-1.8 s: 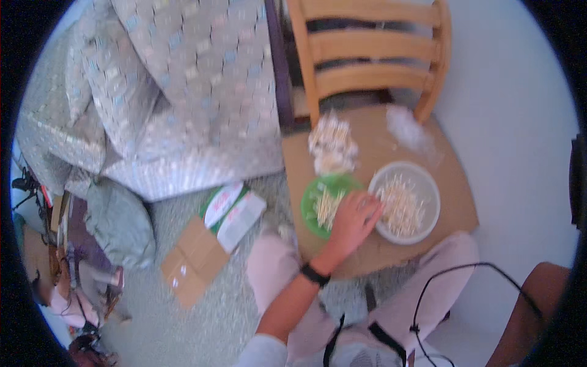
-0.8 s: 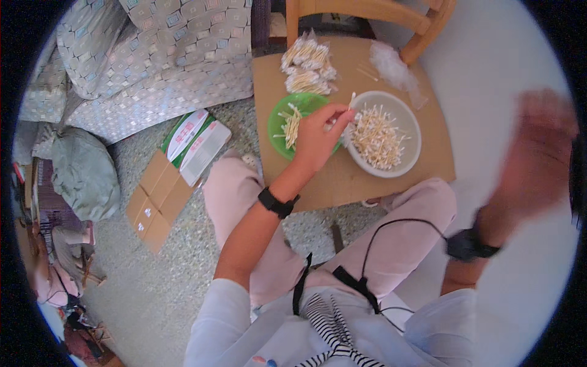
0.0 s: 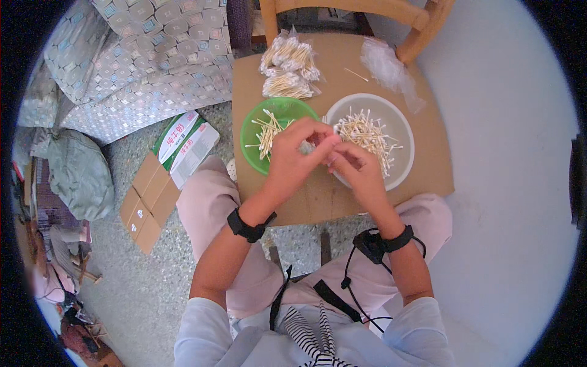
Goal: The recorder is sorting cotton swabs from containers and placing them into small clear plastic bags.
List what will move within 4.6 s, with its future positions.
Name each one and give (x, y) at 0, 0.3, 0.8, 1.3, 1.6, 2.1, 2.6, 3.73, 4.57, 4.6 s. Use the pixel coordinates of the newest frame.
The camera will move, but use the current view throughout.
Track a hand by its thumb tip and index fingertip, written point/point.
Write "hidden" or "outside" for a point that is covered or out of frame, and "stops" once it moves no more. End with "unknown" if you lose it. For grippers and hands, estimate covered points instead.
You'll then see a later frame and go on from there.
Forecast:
small clear plastic bag of cotton swabs: (309, 147) (309, 147) (309, 147) (321, 147) stops
wooden cotton swab: (350, 128) (357, 136) (349, 133) (329, 143) hidden hidden hidden hidden hidden hidden
wooden cotton swab: hidden hidden hidden hidden hidden hidden (382, 123) (354, 132) (338, 138) (339, 140)
left hand: (334, 141)/(330, 135) (334, 149)/(338, 134) (321, 162)/(323, 119) (330, 161)/(336, 129) (327, 166)/(328, 121) (315, 132)/(315, 114) (317, 132)/(321, 122) (335, 147)/(336, 131) (314, 144)/(317, 137) (315, 147)/(318, 138)
right hand: (332, 157)/(328, 151) (363, 137)/(357, 133) (356, 137)/(363, 125) (340, 153)/(335, 140) (368, 140)/(372, 116) (360, 147)/(372, 119) (380, 128)/(386, 122) (367, 132)/(367, 123) (353, 144)/(352, 136) (354, 144)/(352, 136)

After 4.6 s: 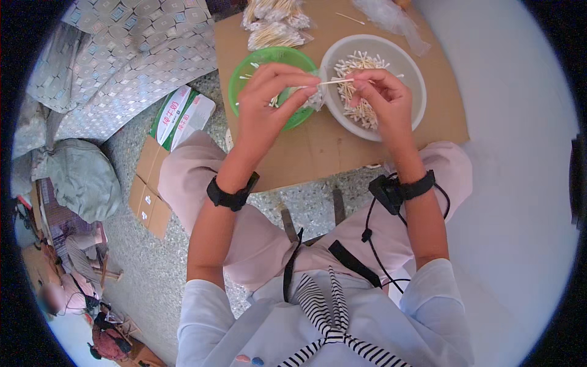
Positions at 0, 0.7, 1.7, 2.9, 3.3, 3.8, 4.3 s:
wooden cotton swab: (336, 82) (329, 98) hidden hidden hidden hidden hidden
wooden cotton swab: hidden hidden (417, 74) (351, 77) (330, 82) (332, 94) (345, 105)
left hand: (308, 92)/(310, 82) (320, 118)/(325, 81) (322, 113)/(313, 64) (328, 90)/(325, 82) (319, 85)/(313, 79) (330, 100)/(324, 93) (339, 111)/(338, 103)
right hand: (353, 85)/(350, 77) (340, 99)/(343, 89) (403, 75)/(404, 65) (365, 81)/(361, 72) (349, 91)/(347, 87) (334, 116)/(336, 107) (336, 116)/(335, 105)

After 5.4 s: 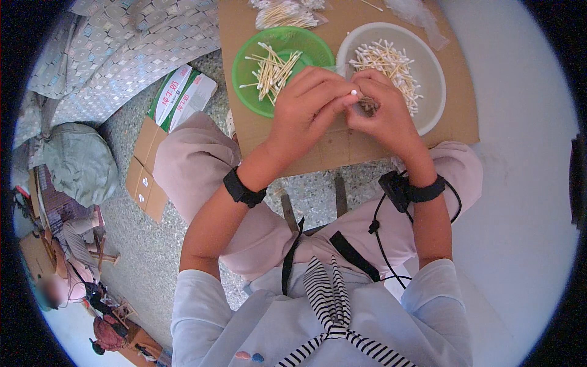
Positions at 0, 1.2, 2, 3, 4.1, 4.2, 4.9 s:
wooden cotton swab: (354, 94) (354, 74) (348, 81) (285, 34) hidden hidden hidden
wooden cotton swab: hidden hidden hidden hidden (371, 89) (370, 88) (344, 80)
left hand: (349, 103)/(350, 92) (328, 75)/(316, 88) (323, 77)/(314, 111) (272, 49)/(270, 57) (354, 109)/(349, 97) (354, 110)/(349, 99) (338, 80)/(337, 73)
right hand: (346, 114)/(352, 102) (373, 77)/(376, 77) (368, 84)/(374, 81) (388, 68)/(387, 56) (362, 88)/(356, 62) (359, 91)/(354, 63) (350, 90)/(350, 83)

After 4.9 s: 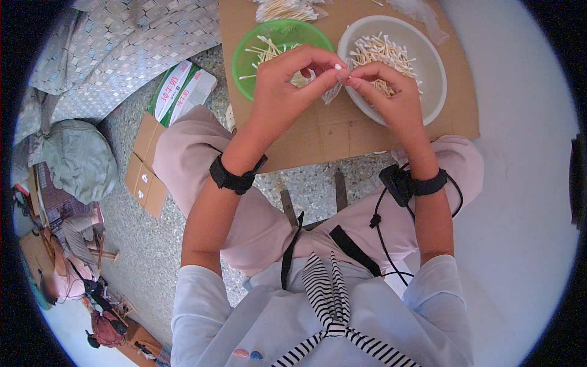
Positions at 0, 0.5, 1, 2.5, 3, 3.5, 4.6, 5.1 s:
wooden cotton swab: (344, 73) (345, 68) (354, 61) (362, 60) (366, 59) (302, 46) hidden hidden
left hand: (338, 74)/(338, 67) (333, 67)/(333, 58) (329, 64)/(330, 56) (345, 65)/(340, 58) (345, 64)/(345, 58) (284, 42)/(280, 37) (352, 91)/(351, 80) (355, 82)/(350, 71)
right hand: (350, 84)/(350, 77) (351, 82)/(353, 77) (375, 69)/(375, 59) (374, 67)/(374, 62) (387, 64)/(378, 64) (395, 59)/(390, 58) (367, 67)/(370, 63) (373, 71)/(372, 66)

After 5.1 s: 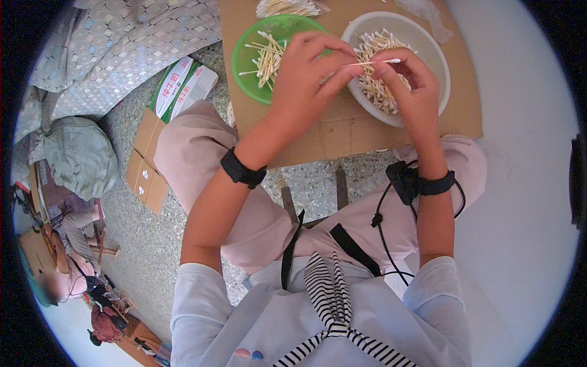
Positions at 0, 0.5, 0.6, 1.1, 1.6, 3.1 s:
wooden cotton swab: (372, 62) (344, 63) (346, 58) (377, 54) (344, 71) (343, 76)
left hand: (356, 77)/(351, 66) (333, 60)/(327, 53) (332, 61)/(331, 51) (339, 99)/(351, 40) (331, 85)/(329, 38) (323, 58)/(326, 55)
right hand: (375, 66)/(373, 61) (353, 81)/(353, 76) (357, 75)/(357, 71) (392, 54)/(388, 54) (354, 75)/(355, 69) (347, 80)/(349, 70)

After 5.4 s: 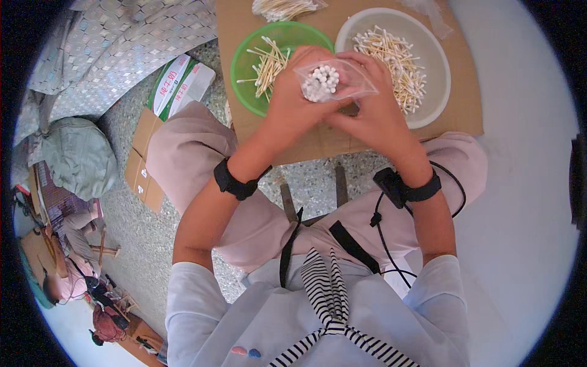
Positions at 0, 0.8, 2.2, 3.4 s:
small clear plastic bag of cotton swabs: (328, 82) (326, 42) stops
left hand: (353, 100)/(341, 74) (340, 66)/(324, 26) (334, 61)/(330, 29) (322, 50)/(328, 19)
right hand: (322, 118)/(327, 64) (331, 71)/(334, 43) (336, 65)/(341, 42) (337, 63)/(345, 42)

